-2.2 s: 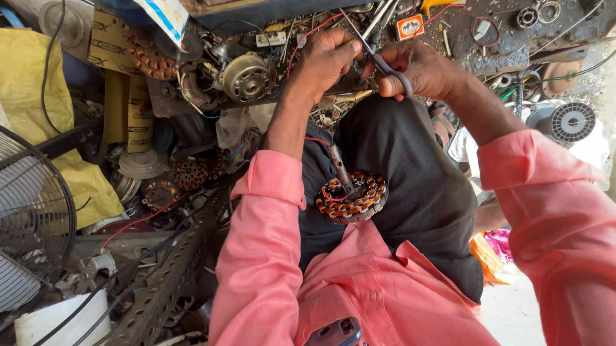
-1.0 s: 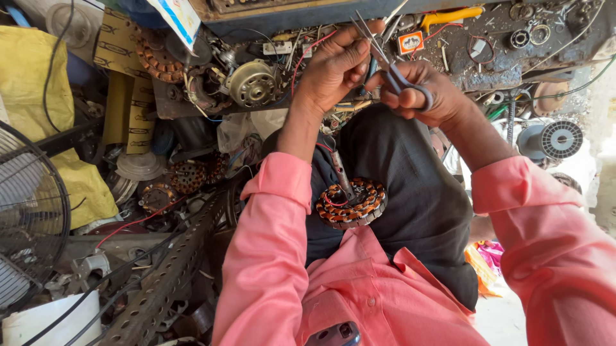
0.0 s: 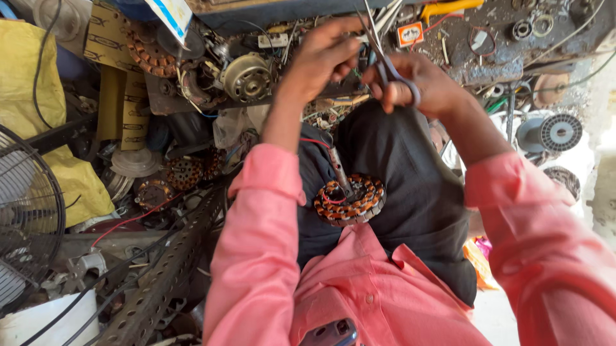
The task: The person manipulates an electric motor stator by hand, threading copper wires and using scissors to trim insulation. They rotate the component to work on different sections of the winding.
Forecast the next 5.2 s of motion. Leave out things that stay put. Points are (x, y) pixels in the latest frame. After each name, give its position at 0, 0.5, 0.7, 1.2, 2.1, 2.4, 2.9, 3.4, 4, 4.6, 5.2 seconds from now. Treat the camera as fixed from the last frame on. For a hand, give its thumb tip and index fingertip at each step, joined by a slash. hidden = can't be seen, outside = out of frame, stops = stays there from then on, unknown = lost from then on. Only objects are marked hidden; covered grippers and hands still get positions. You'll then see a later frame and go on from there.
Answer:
grey-handled scissors: (385, 63) (444, 86) (437, 86) (407, 56) (404, 52) (399, 54) (406, 69) (423, 51) (418, 41) (411, 35) (406, 34)
long white insulation sleeve: (383, 16) (381, 22) (381, 22) (391, 6) (385, 16) (386, 16) (388, 17) (397, 6) stops
left hand: (355, 43)/(363, 26) (310, 43)/(315, 31) (327, 29)/(331, 28) (368, 28)/(373, 37) (367, 35)/(366, 44) (362, 42)/(362, 50) (328, 60)/(322, 64) (383, 21)/(383, 32) (379, 20)/(379, 31) (379, 26)/(380, 35) (378, 30)/(377, 39)
right hand: (390, 98)/(370, 84) (440, 125)/(422, 101) (436, 125)/(415, 103) (403, 95)/(386, 78) (405, 95)/(387, 81) (404, 91)/(381, 80) (403, 117)/(390, 90) (422, 86)/(405, 76) (418, 80)/(400, 69) (414, 65)/(395, 64) (415, 61)/(386, 60)

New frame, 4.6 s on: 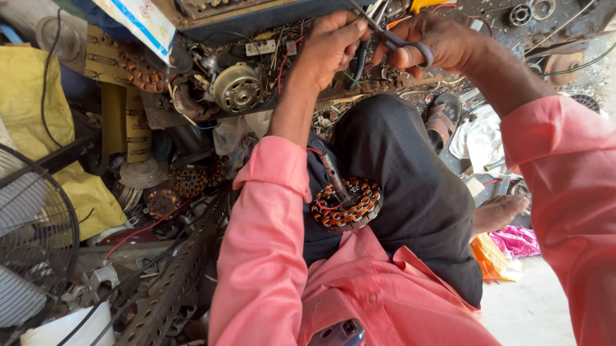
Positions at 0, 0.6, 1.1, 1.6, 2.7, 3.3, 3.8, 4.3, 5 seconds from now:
grey-handled scissors: (391, 37) (386, 36) (378, 40) (444, 69) (435, 72) stops
copper-wound motor stator: (346, 204) (346, 204) (346, 204) (346, 204) (346, 204) (346, 204) (346, 204) (356, 201) (426, 290)
short white sleeve piece: hidden hidden hidden hidden (359, 229) (357, 238) (353, 238) (414, 195) (450, 287)
left hand: (363, 25)/(365, 34) (362, 29)/(362, 39) (357, 32)/(356, 43) (311, 56)/(310, 55) (346, 237)/(342, 232) (347, 243)/(343, 237) (348, 238)/(343, 232) (339, 161)/(348, 168) (433, 272)/(430, 258)
right hand: (400, 65)/(382, 63) (400, 60)/(372, 60) (386, 69)/(367, 64) (427, 109)/(451, 55) (369, 234)/(363, 218) (364, 239)/(363, 226) (366, 236)/(370, 238) (427, 207)/(423, 198) (462, 326)/(455, 293)

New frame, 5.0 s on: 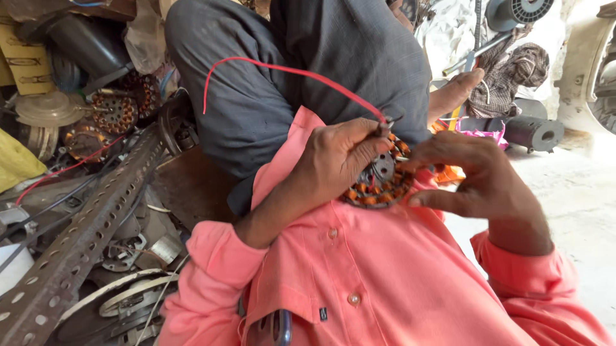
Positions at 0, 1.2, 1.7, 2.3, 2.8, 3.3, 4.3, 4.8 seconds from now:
copper-wound motor stator: (379, 173) (359, 165) (364, 160) (373, 165) (374, 167) (372, 174) stops
short white sleeve piece: (402, 161) hidden (396, 150) (411, 123) (408, 139) (387, 144) hidden hidden
left hand: (384, 144)/(381, 133) (351, 147)/(346, 145) (385, 179)/(384, 162) (377, 169)/(379, 159) (373, 164)/(379, 151) (373, 171)/(375, 156) (363, 171)/(362, 166) (363, 171)/(362, 167)
right hand: (416, 197)/(409, 165) (358, 197)/(370, 174) (407, 170)/(404, 164) (411, 158)/(415, 143) (404, 153)/(411, 147) (386, 163)/(388, 154) (387, 163)/(389, 157) (384, 165)/(386, 161)

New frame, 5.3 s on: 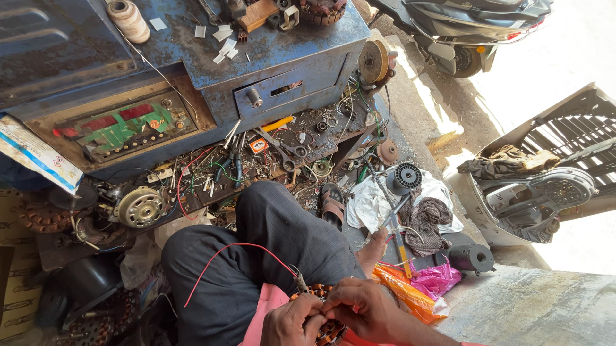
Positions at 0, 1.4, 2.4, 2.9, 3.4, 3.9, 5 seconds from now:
copper-wound motor stator: (322, 312) (317, 320) (322, 302) (322, 302) (328, 301) (328, 305) (332, 306)
left hand: (322, 317)/(317, 306) (230, 263)/(229, 261) (217, 206)/(214, 206) (335, 319)/(328, 298) (350, 335)/(345, 325) outside/(331, 324) (344, 345)/(341, 322)
right hand: (331, 315)/(329, 309) (316, 298)/(321, 300) (366, 272)/(355, 264) (387, 323)/(377, 291) (378, 316)/(372, 308) (376, 345)/(349, 333) (366, 332)/(355, 320)

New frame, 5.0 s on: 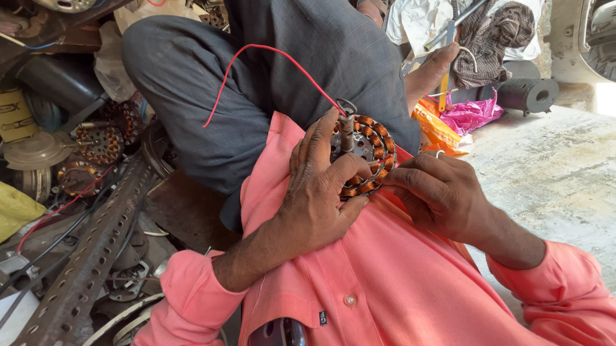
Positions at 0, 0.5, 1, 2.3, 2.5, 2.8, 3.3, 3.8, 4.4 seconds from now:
left hand: (364, 199)/(368, 175) (367, 187)/(365, 176) (346, 156)/(341, 152) (372, 191)/(381, 175) (377, 192)/(385, 178) (376, 186)/(377, 180) (381, 188)/(377, 185) stops
right hand: (394, 189)/(386, 176) (388, 179)/(389, 169) (396, 178)/(399, 174) (395, 192)/(394, 180) (390, 188)/(394, 181) (403, 172)/(404, 171) (409, 159)/(397, 154) (409, 165)/(402, 159) (405, 165)/(398, 160)

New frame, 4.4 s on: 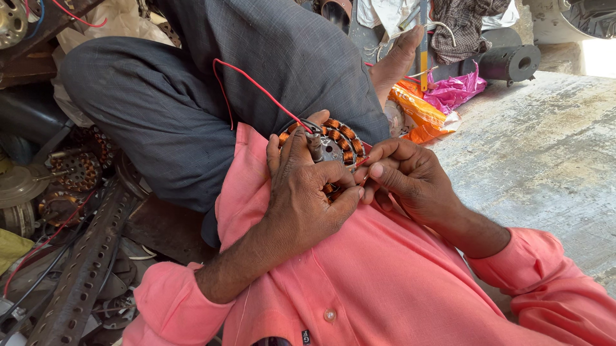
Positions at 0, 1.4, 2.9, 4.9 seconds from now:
copper-wound motor stator: (327, 152) (322, 160) (320, 166) (300, 161)
left hand: (359, 194)/(351, 191) (356, 195)/(354, 184) (319, 178)/(323, 171) unknown
right hand: (378, 166)/(371, 161) (354, 195)/(365, 184) (351, 175)/(344, 160) (368, 193)/(365, 141)

